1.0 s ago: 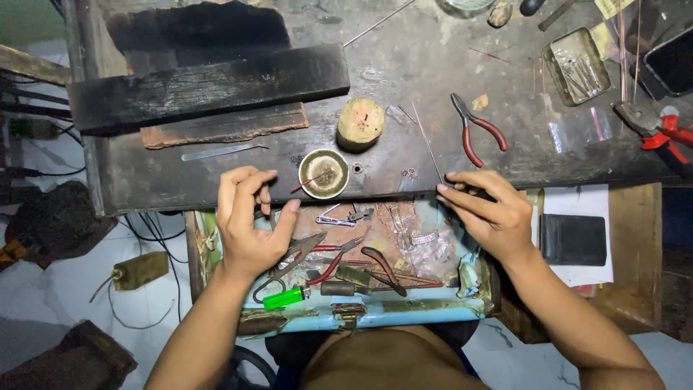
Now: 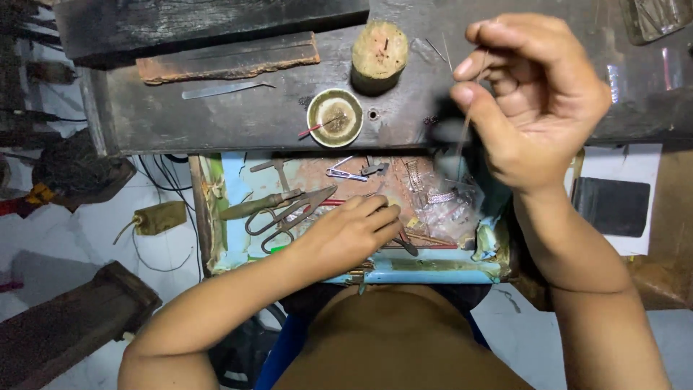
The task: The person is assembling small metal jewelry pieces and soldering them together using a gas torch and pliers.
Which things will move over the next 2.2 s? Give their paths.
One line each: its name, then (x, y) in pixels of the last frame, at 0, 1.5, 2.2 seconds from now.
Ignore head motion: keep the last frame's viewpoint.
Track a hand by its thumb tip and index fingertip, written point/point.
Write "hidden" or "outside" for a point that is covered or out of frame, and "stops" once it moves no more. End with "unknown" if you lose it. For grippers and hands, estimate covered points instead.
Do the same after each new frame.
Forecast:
thin metal wire: (468, 117) (482, 177) (466, 189)
dark-handled cutting pliers: (400, 234) (412, 161) (395, 180)
left hand: (384, 239)/(403, 218) (411, 171)/(419, 128) (407, 186)/(414, 154)
right hand: (460, 85)/(498, 31) (432, 154)/(444, 149) (410, 170)/(420, 167)

